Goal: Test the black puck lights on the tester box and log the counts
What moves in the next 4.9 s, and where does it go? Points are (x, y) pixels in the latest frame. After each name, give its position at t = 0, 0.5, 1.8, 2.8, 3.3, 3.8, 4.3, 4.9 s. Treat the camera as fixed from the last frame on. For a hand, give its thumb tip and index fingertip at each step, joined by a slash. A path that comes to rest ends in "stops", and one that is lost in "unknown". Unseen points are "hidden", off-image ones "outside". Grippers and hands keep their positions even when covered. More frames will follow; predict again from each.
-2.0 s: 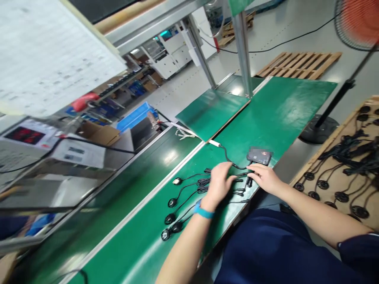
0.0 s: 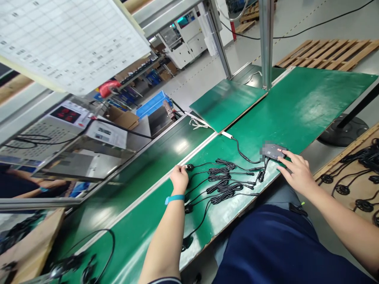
bunch of black puck lights with cables: (218, 185) (218, 185) (205, 189) (214, 189) hidden hidden hidden hidden
left hand: (184, 166)/(185, 169) (197, 172)/(192, 168) (209, 230)/(206, 219) (227, 196)/(232, 179) unknown
right hand: (281, 167)/(277, 158) (281, 167)/(278, 157) (226, 197)/(218, 170) (228, 228)/(228, 200) unknown

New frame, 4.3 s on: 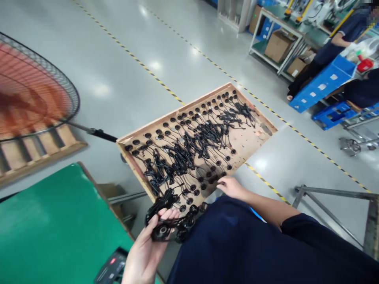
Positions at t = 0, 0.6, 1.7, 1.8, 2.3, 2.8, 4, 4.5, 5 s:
bunch of black puck lights with cables: (171, 219) (141, 252) (133, 270) (139, 262) (172, 219) (196, 191) (218, 158) (212, 163) (214, 160)
black puck light with cable: hidden hidden hidden hidden hidden hidden (239, 143) (240, 140) (234, 150)
left hand: (158, 217)/(163, 210) (116, 268)/(120, 252) (114, 279)/(122, 258) (123, 268)/(129, 249) (163, 218)/(164, 207) (189, 185)/(192, 177) (215, 149)/(218, 150) (206, 156)/(211, 154) (208, 154)/(212, 152)
right hand: (218, 187)/(218, 184) (212, 185)/(204, 179) (201, 199)/(198, 188) (203, 196)/(201, 186) (218, 183)/(215, 175) (227, 166)/(225, 163) (229, 139)/(230, 142) (233, 134)/(233, 137) (229, 146)/(228, 147)

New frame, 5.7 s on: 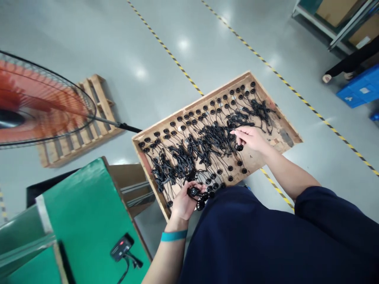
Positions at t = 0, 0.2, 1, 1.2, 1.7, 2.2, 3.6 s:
bunch of black puck lights with cables: hidden hidden (204, 182) (207, 181) (217, 182) (216, 172) hidden
black puck light with cable: (239, 147) (247, 151) (249, 159) (249, 159) (249, 159) (249, 159) hidden
right hand: (236, 133)/(234, 138) (240, 140)/(240, 145) (202, 193)/(202, 184) (212, 185)/(211, 183) (217, 180)/(218, 183) (217, 181)/(217, 176) (251, 160)/(251, 162)

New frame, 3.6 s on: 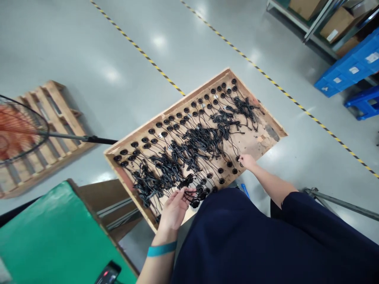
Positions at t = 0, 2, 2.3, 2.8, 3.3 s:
bunch of black puck lights with cables: hidden (177, 203) (186, 187) (194, 184) (188, 186)
black puck light with cable: (241, 163) (243, 150) hidden hidden hidden
black puck light with cable: hidden hidden hidden (226, 159) (244, 155)
right hand: (239, 160)/(239, 161) (242, 148)/(243, 148) (226, 153)/(227, 151) (220, 152)/(224, 155) (243, 153)/(243, 156)

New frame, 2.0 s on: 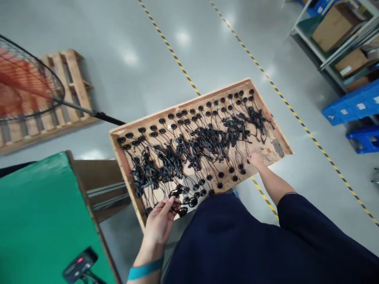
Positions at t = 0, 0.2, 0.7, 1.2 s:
bunch of black puck lights with cables: (182, 200) (195, 186) (203, 184) (197, 185)
black puck light with cable: hidden hidden (239, 166) (250, 165)
left hand: (175, 198)/(173, 200) (190, 185)/(187, 189) (197, 179)/(197, 181) (191, 186)/(188, 187)
right hand: (249, 158)/(249, 158) (234, 159)/(235, 157) (235, 159)/(236, 162) (250, 162)/(249, 166)

